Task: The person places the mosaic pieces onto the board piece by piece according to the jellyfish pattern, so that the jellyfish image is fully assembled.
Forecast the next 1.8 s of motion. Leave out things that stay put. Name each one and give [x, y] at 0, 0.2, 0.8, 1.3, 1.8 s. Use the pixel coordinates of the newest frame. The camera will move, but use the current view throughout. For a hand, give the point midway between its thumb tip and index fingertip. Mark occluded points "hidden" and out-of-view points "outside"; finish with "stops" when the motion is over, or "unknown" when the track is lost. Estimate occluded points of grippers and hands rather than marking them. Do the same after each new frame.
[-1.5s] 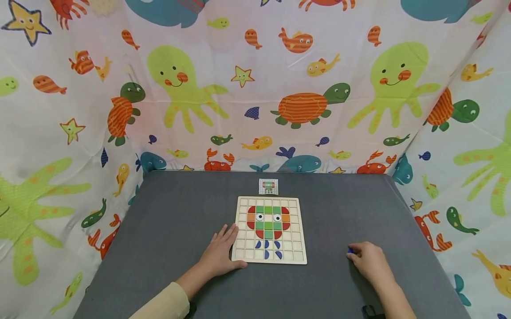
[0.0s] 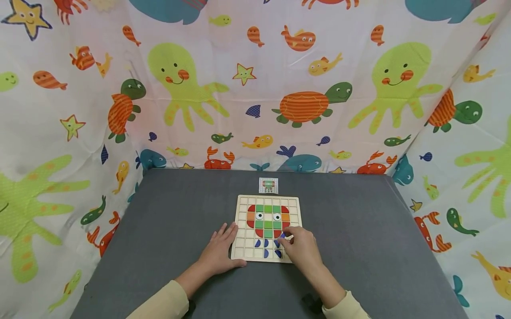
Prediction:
blue semicircle mosaic piece: [282, 236] [275, 240] [260, 249] [258, 251] hidden
right hand: [281, 235] [273, 237] [259, 250] [258, 251] [256, 247]

